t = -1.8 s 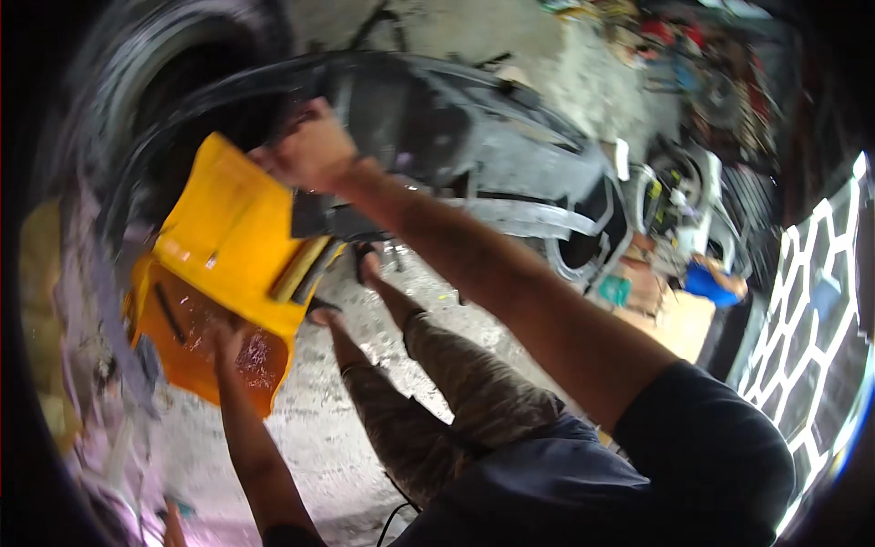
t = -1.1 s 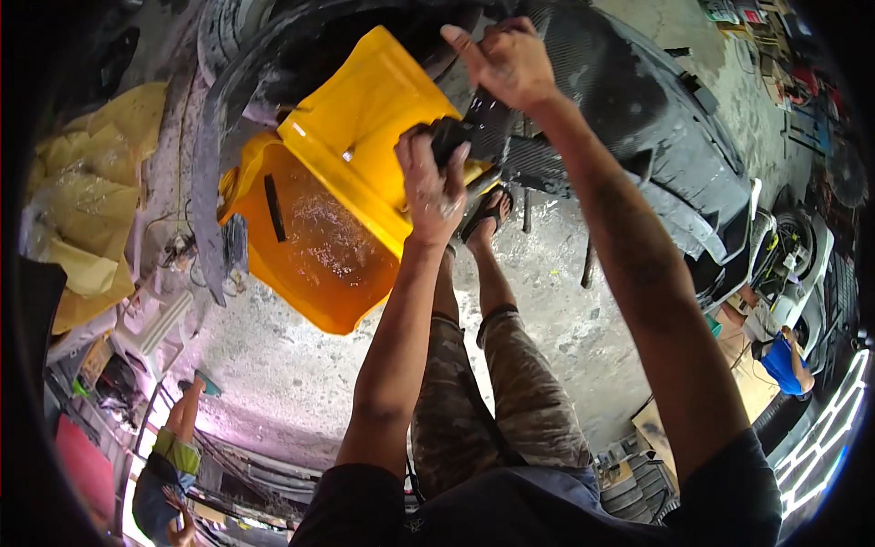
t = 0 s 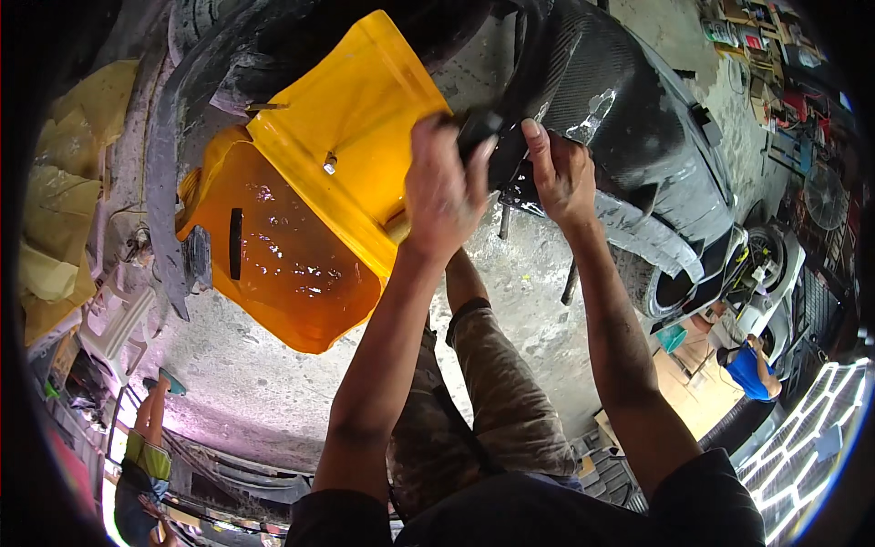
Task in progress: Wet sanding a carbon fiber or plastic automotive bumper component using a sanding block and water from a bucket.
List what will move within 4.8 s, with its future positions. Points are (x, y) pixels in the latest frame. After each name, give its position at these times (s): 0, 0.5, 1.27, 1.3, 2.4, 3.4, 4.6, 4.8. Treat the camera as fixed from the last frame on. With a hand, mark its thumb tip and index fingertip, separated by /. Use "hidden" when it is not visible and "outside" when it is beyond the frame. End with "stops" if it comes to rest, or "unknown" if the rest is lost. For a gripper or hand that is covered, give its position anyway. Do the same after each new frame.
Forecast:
black sandpaper sheet: (474, 133) (431, 187) (473, 128) (473, 104) (476, 118) (265, 229) (445, 148) (441, 137)
left hand: (494, 134)/(463, 111) (445, 190)/(416, 170) (475, 138)/(444, 117) (482, 115)/(443, 94) (492, 132)/(462, 106) (299, 217)/(280, 215) (461, 158)/(444, 142) (460, 150)/(448, 141)
right hand: (525, 117)/(534, 153) (526, 113)/(534, 146) (520, 112)/(528, 142) (517, 113)/(526, 142) (522, 117)/(534, 149) (457, 169)/(517, 150) (511, 140)/(541, 164) (503, 142)/(533, 170)

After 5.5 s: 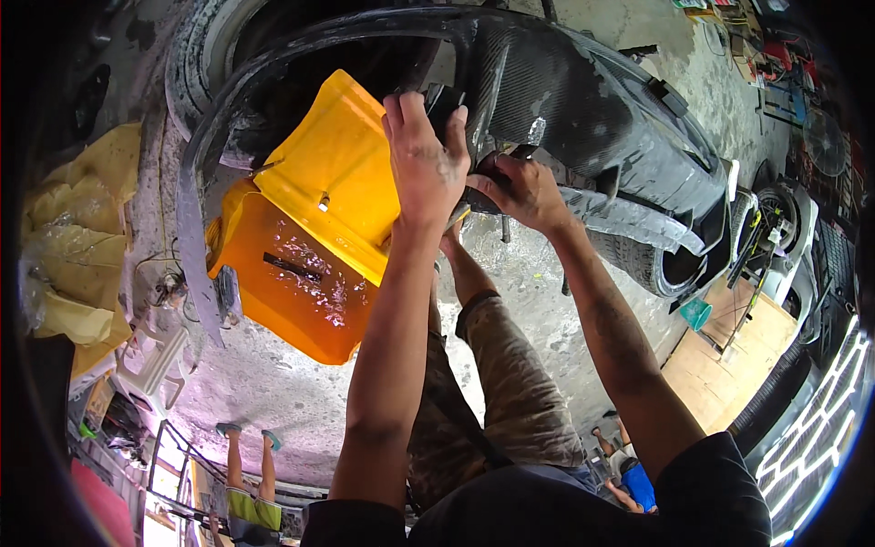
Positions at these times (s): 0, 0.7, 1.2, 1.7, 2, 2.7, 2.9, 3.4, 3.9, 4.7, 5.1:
black sandpaper sheet: (440, 108) (422, 49) (471, 70) (482, 90) (478, 24) (526, 50) outside (545, 59) outside (508, 41) (414, 8)
left hand: (461, 120)/(430, 107) (456, 55)/(417, 45) (493, 75)/(472, 57) (501, 81)/(477, 68) (505, 37)/(487, 28) (531, 43)/(512, 37) (482, 4)/(463, 2) (544, 51)/(526, 45) (451, 10)/(434, 11) (506, 37)/(482, 30) (461, 28)/(440, 32)
right hand: (473, 182)/(495, 174) (468, 189)/(483, 171) (563, 121)/(588, 58) (561, 125)/(585, 65) (555, 119)/(577, 60) (554, 115)/(577, 64) (576, 124)/(589, 72) (601, 169)/(610, 94) (594, 163)/(601, 86) (599, 168)/(606, 96) (595, 162)/(600, 91)

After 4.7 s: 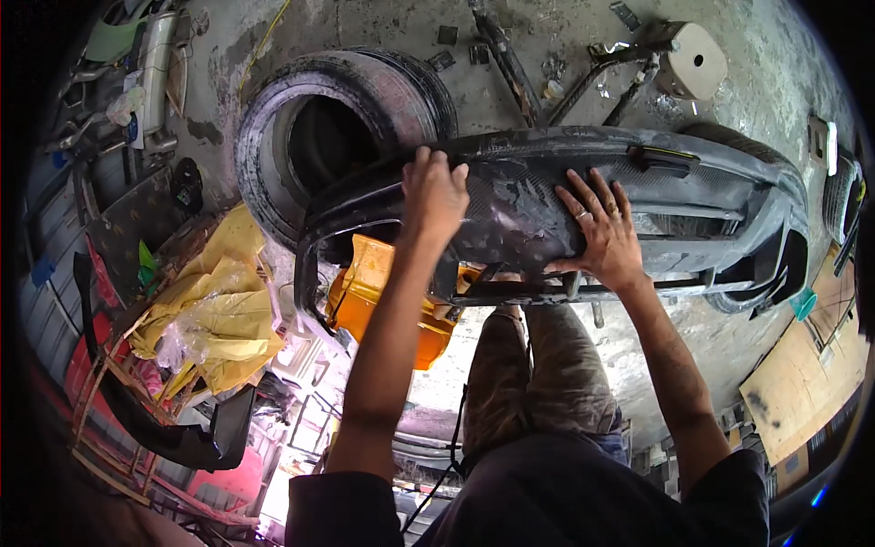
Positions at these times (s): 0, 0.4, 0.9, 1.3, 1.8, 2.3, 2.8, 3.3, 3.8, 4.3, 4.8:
black sandpaper sheet: (448, 161) (362, 178) (462, 156) (462, 158) (373, 168) (336, 233) (340, 261) (397, 310) (387, 312) (566, 301) (478, 291)
left hand: (442, 165)/(424, 161) (404, 174)/(394, 178) (460, 165)/(444, 168) (453, 167)/(442, 167) (392, 159)/(371, 159) (350, 220)/(327, 219) (355, 253)/(335, 247) (395, 310)/(388, 307) (393, 309)/(387, 301) (568, 309)/(561, 279) (498, 294)/(469, 274)

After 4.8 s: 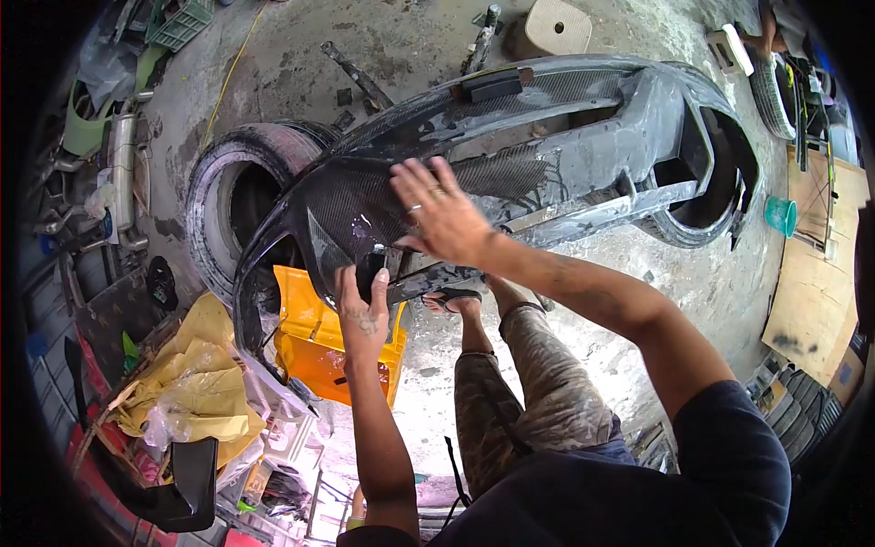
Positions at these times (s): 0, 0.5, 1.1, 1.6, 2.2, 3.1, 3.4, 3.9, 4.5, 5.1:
black sandpaper sheet: (369, 273) (367, 260) (338, 298) (343, 373) (347, 372) (369, 349) (345, 362) (337, 360) (328, 359) (452, 268)
tan wooden sanding block: hidden hidden hidden hidden (368, 391) (388, 377) (359, 381) (358, 379) (357, 376) (408, 356)
left hand: (385, 268)/(360, 262) (384, 255)/(357, 245) (351, 298)/(338, 291) (340, 360)/(350, 359) (336, 375)/(344, 357) (361, 347)/(365, 334) (331, 360)/(340, 351) (350, 335)/(360, 331) (339, 357)/(335, 347) (474, 285)/(423, 264)
right hand: (405, 238)/(401, 178) (544, 207)/(556, 154) (441, 263)/(460, 206) (406, 314)/(399, 268) (420, 348)/(411, 329) (542, 246)/(544, 209) (516, 273)/(532, 229) (446, 333)/(440, 301) (433, 328)/(431, 307) (479, 250)/(469, 252)

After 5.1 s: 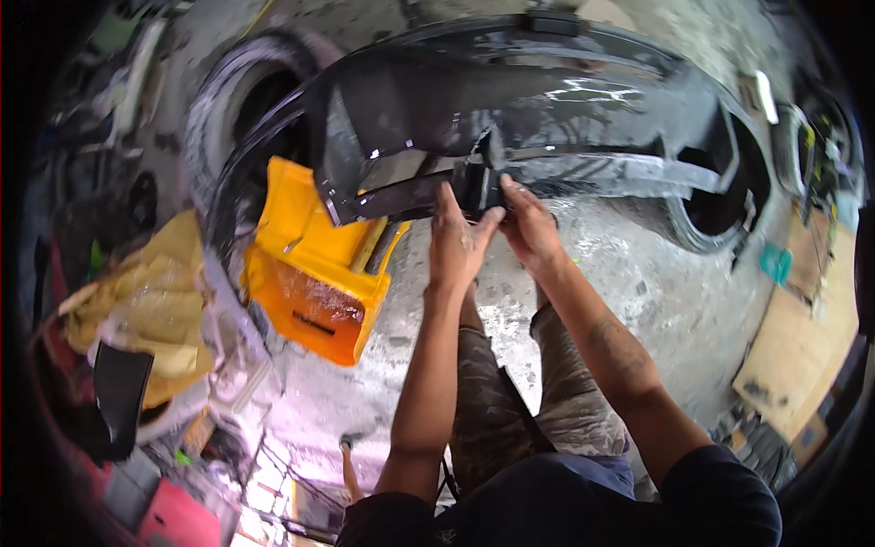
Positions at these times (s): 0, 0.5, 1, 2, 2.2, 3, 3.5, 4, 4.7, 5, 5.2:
black sandpaper sheet: (474, 189) (489, 197) (516, 240) (491, 241) (496, 241) (481, 180) (446, 183) (486, 184) (491, 234) (472, 172) (435, 152)
tan wooden sanding block: (393, 295) (484, 262) (486, 232) (496, 246) (499, 245) (476, 179) (442, 180) (488, 182) (488, 234) (472, 169) (434, 150)
left hand: (496, 210)/(444, 177) (479, 250)/(482, 240) (512, 226)/(488, 213) (475, 248)/(483, 223) (480, 244)/(482, 221) (490, 165)/(464, 157) (462, 171)/(429, 167) (495, 169)/(472, 155) (497, 218)/(474, 206) (488, 163)/(463, 154) (464, 150)/(436, 144)
right hand: (508, 175)/(495, 177) (521, 176)/(502, 179) (528, 207)/(523, 212) (510, 213)/(508, 203) (511, 215)/(502, 200) (520, 161)/(540, 155) (520, 161)/(543, 156) (526, 158)/(556, 155) (522, 159)/(549, 159) (514, 159)/(539, 154) (513, 158)/(539, 156)

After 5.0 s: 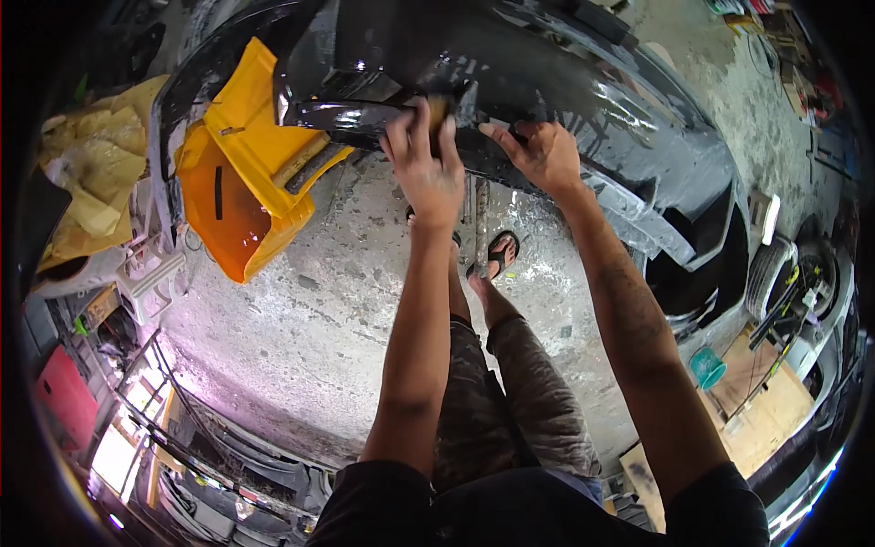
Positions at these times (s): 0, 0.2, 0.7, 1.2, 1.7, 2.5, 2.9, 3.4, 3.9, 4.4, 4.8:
black sandpaper sheet: (433, 120) (406, 85) (422, 102) (418, 110) (354, 89) (422, 131) (371, 115) (349, 115) (370, 108) (422, 137) (330, 111)
tan wooden sanding block: (435, 116) (406, 82) (422, 102) (387, 95) (354, 89) (365, 105) (371, 114) (347, 112) (370, 106) hidden hidden
left hand: (455, 118)/(433, 97) (436, 95)/(411, 77) (420, 102)/(413, 96) (420, 110)/(411, 102) (403, 103)/(395, 103) (427, 135)/(415, 130) (410, 130)/(400, 126) (387, 132)/(382, 126) (392, 114)/(388, 105) (420, 137)/(419, 129) (351, 112)/(349, 112)
right hand: (487, 130)/(517, 141) (486, 129)/(517, 143) (482, 132)/(507, 138) (477, 153)/(504, 141) (481, 157)/(506, 146) (484, 177)/(492, 154) (476, 172)/(476, 139) (471, 185)/(469, 159) (476, 175)/(470, 149) (484, 179)/(490, 160) (477, 179)/(492, 171)

